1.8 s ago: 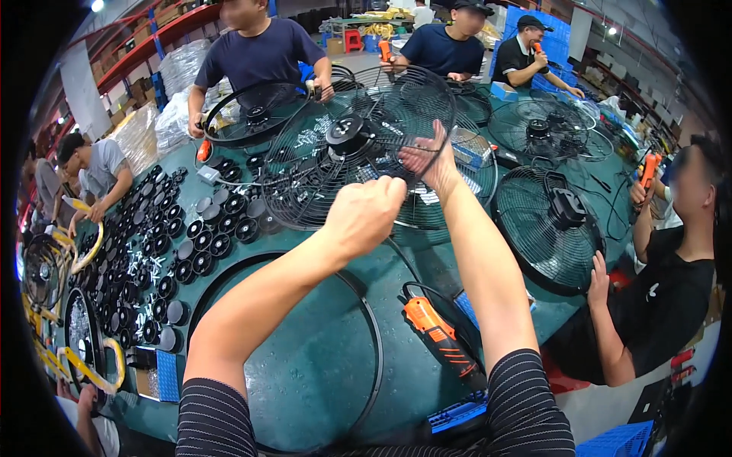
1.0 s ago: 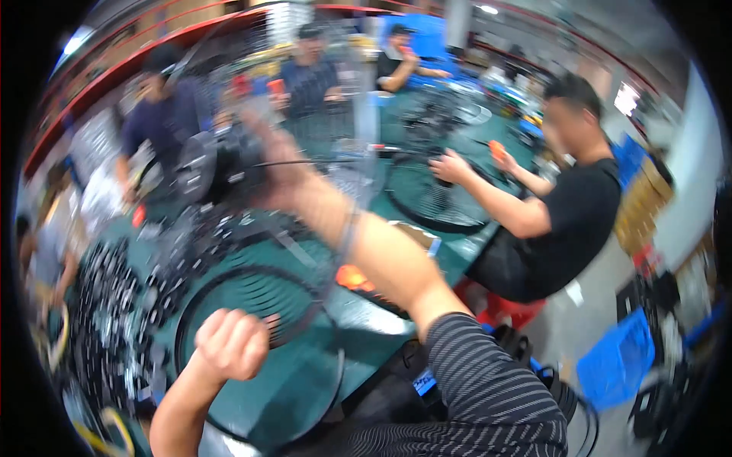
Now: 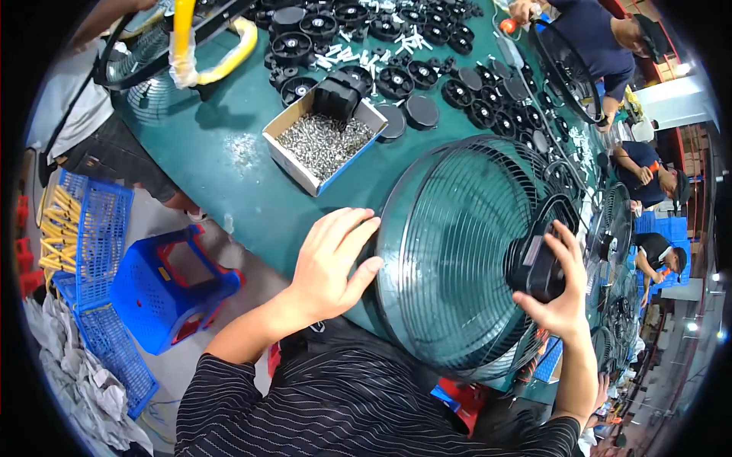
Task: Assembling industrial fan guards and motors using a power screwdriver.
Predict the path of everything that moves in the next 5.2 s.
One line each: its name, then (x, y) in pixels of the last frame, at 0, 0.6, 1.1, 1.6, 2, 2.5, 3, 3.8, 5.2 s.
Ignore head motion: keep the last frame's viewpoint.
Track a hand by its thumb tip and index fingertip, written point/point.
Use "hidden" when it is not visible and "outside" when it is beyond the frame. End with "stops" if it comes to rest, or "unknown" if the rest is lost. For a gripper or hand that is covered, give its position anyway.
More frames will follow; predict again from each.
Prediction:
black wire fan guard with motor: (480, 257) (473, 268) (473, 265) (471, 267) (470, 266) (451, 256) (457, 243) (476, 264) (459, 254)
black fan rim ring: (460, 260) (461, 264) (461, 260) (459, 262) (459, 261) (444, 256) (452, 249) (473, 270) (457, 258)
left hand: (373, 259)/(371, 224) (372, 269)/(377, 222) (374, 267)/(376, 224) (371, 276)/(377, 226) (370, 275)/(378, 225) (375, 239)/(379, 192) (388, 179)/(391, 152) (348, 120)/(352, 100) (388, 152)/(394, 115)
right hand: (524, 295)/(554, 236) (504, 308)/(515, 256) (504, 299)/(517, 248) (505, 299)/(518, 250) (503, 301)/(518, 244) (560, 323)/(562, 305) (536, 336)/(540, 311) (472, 371)/(522, 339) (503, 364)/(537, 352)

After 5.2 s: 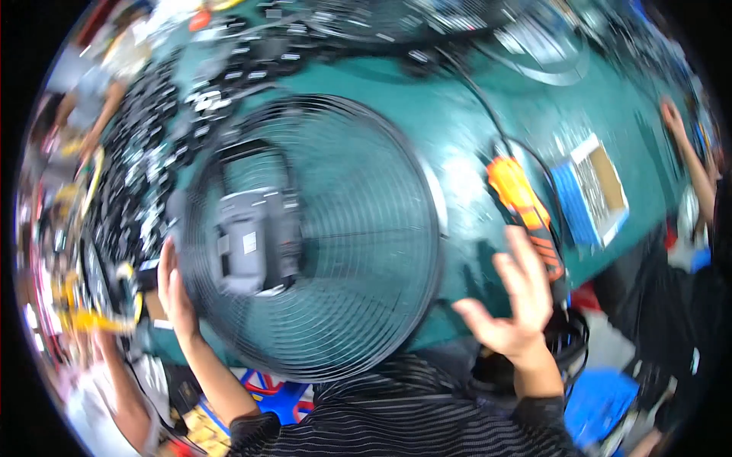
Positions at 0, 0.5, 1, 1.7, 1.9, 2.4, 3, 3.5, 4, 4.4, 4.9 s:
orange and black power screwdriver: (528, 217) (520, 194) (521, 192) (521, 185) (568, 199) (608, 330) outside outside outside outside (571, 454)
small silver screw: hidden hidden hidden hidden hidden hidden (367, 399) (371, 397) (354, 385) (352, 384) (361, 393)
left hand: (176, 272)/(165, 246) (144, 278)/(141, 275) (178, 297)/(171, 293) (162, 299)/(158, 295) (164, 304)/(161, 301) (343, 394)/(345, 378) (357, 410)/(359, 391) (357, 407)/(359, 389) (346, 389)/(345, 382) (348, 390)/(348, 382) (352, 397)/(355, 391)
right hand: (468, 298)/(504, 247) (507, 219)/(542, 187) (518, 212)/(545, 184) (521, 215)/(550, 182) (560, 228)/(572, 195) (674, 319)/(662, 246) unknown

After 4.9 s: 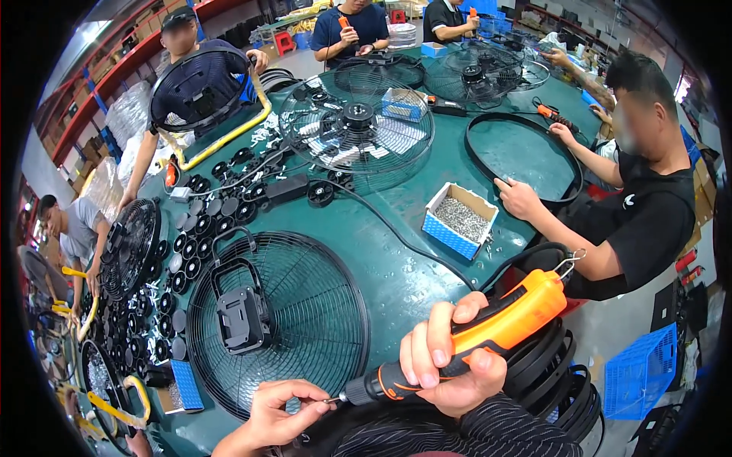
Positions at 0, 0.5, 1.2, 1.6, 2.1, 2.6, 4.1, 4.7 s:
black wire fan guard with motor: (274, 323) (274, 323) (274, 323) (274, 323) (274, 323) (274, 323) (288, 337) (287, 341)
black fan rim ring: (280, 328) (280, 328) (280, 328) (280, 328) (280, 328) (280, 328) (294, 340) (292, 343)
orange and black power screwdriver: (460, 344) (457, 338) (458, 337) (460, 337) (468, 337) (386, 218) (344, 238) (319, 259)
small silver screw: (329, 400) (329, 401) (331, 398) (335, 394) (342, 361) (334, 275) (333, 285) (329, 290)
left hand: (323, 404)/(324, 398) (325, 406)/(325, 400) (328, 404)/(327, 396) (330, 399)/(328, 391) (337, 366)/(334, 357) (338, 272)/(358, 271) (341, 279)/(351, 279) (348, 285)/(355, 283)
right hand: (492, 355)/(465, 307) (489, 354)/(469, 301) (488, 350)/(459, 305) (488, 355)/(468, 306) (491, 357)/(485, 299) (390, 190)/(361, 161) (326, 235)/(321, 207) (318, 262)/(296, 224)

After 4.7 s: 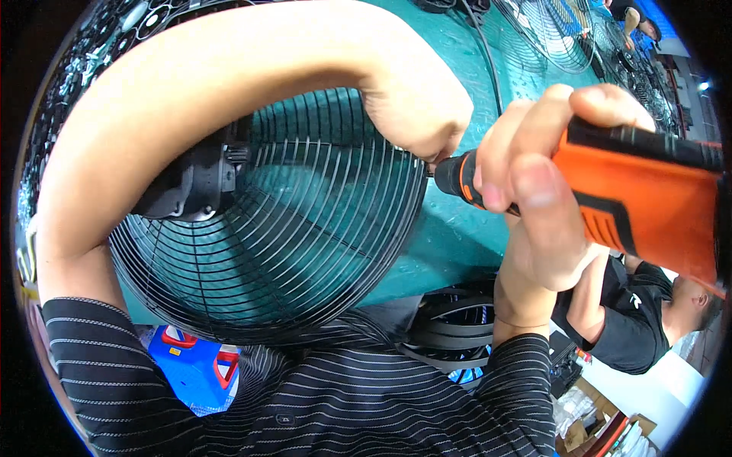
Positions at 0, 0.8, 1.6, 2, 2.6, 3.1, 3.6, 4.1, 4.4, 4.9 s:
black wire fan guard with motor: (263, 192) (243, 212) (256, 111) (246, 114) stops
black fan rim ring: (270, 197) (250, 215) (261, 120) (251, 123) stops
orange and black power screwdriver: (578, 183) (609, 224) (482, 214) (495, 212) (482, 214) (483, 213) (484, 210) (511, 257) (532, 365) (518, 383)
left hand: (429, 158)/(427, 155) (380, 164)/(425, 108) (256, 293)/(210, 256) (256, 294)/(210, 248) (87, 236)/(82, 234) (81, 234)/(78, 233) (73, 248)/(71, 245) (223, 327)/(214, 321) (303, 332)/(304, 332) (305, 335)/(307, 334)
right hand: (539, 164)/(586, 57) (600, 215)/(609, 168) (490, 192)/(480, 175) (498, 199)/(488, 182) (492, 198)/(480, 177) (491, 196)/(479, 177) (494, 197)/(482, 177) (528, 252)/(520, 218) (528, 378)/(547, 337) (511, 396)/(530, 358)

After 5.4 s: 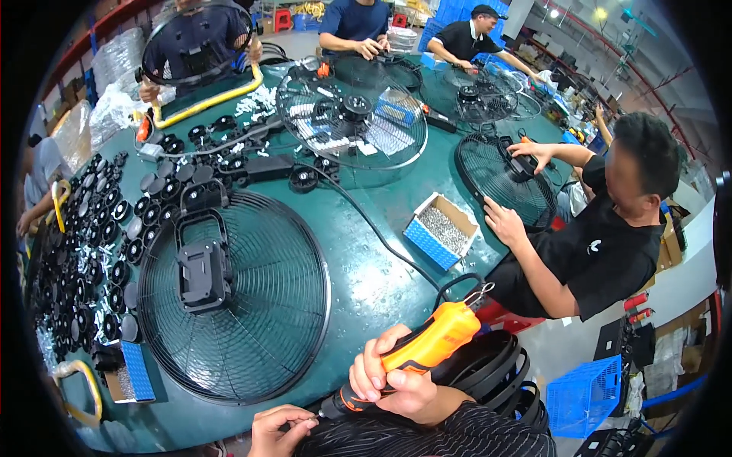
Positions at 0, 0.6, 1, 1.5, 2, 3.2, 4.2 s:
black wire fan guard with motor: (231, 295) (231, 295) (231, 295) (231, 295) (231, 295) (241, 327) (235, 331)
black fan rim ring: (236, 299) (236, 299) (236, 299) (236, 299) (236, 299) (243, 332) (237, 335)
orange and black power screwdriver: (406, 360) (412, 354) (417, 357) (410, 366) (348, 365) (295, 356) (285, 364)
small silver screw: (315, 417) (315, 407) (319, 409) (339, 389) (319, 359) (281, 360) (277, 361)
left hand: (310, 422)/(309, 420) (314, 413)/(311, 409) (319, 416)/(315, 409) (332, 392)/(298, 397) (317, 363)/(278, 364) (296, 382)/(256, 359) (295, 380)/(258, 359)
right hand: (401, 378)/(387, 346) (402, 370)/(395, 338) (415, 369)/(406, 339) (441, 376)/(438, 336) (365, 407)/(356, 357) (298, 376)/(278, 328) (293, 379)/(263, 337)

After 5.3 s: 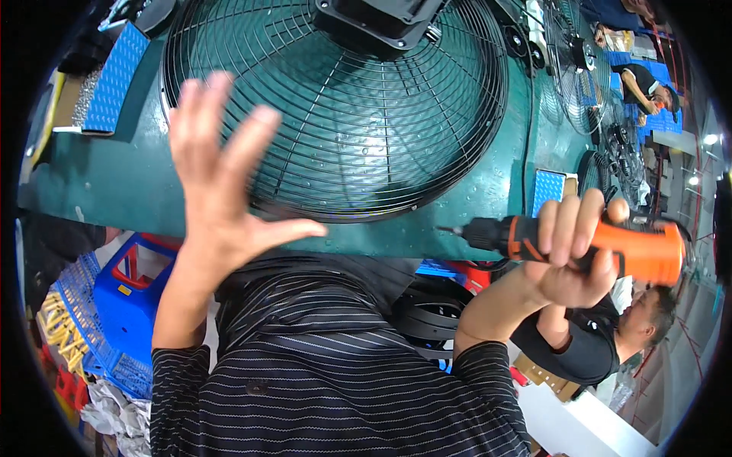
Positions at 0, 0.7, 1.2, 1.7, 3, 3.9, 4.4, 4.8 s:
black wire fan guard with motor: (341, 86) (368, 98) (375, 75) stops
black fan rim ring: (337, 94) (363, 105) (369, 83) stops
orange and black power screwdriver: (572, 242) (529, 188) (552, 256) (561, 252) (520, 331) (506, 329) (495, 303) (491, 291)
small silver screw: hidden hidden hidden hidden (340, 285) (363, 280) (364, 237) (352, 231)
left hand: (317, 211)/(269, 109) (249, 194)/(204, 130) (78, 94)/(82, 80) (103, 91)/(106, 82) (328, 295)/(338, 277) (355, 289)/(355, 276) (348, 252)/(315, 274) (329, 242)/(315, 213)
right hand: (601, 258)/(612, 196) (538, 169)/(528, 150) (570, 244)/(556, 242) (548, 235)/(567, 220) (595, 360)/(611, 299) (566, 363)/(588, 306) (529, 368)/(561, 299) (525, 363)/(568, 257)

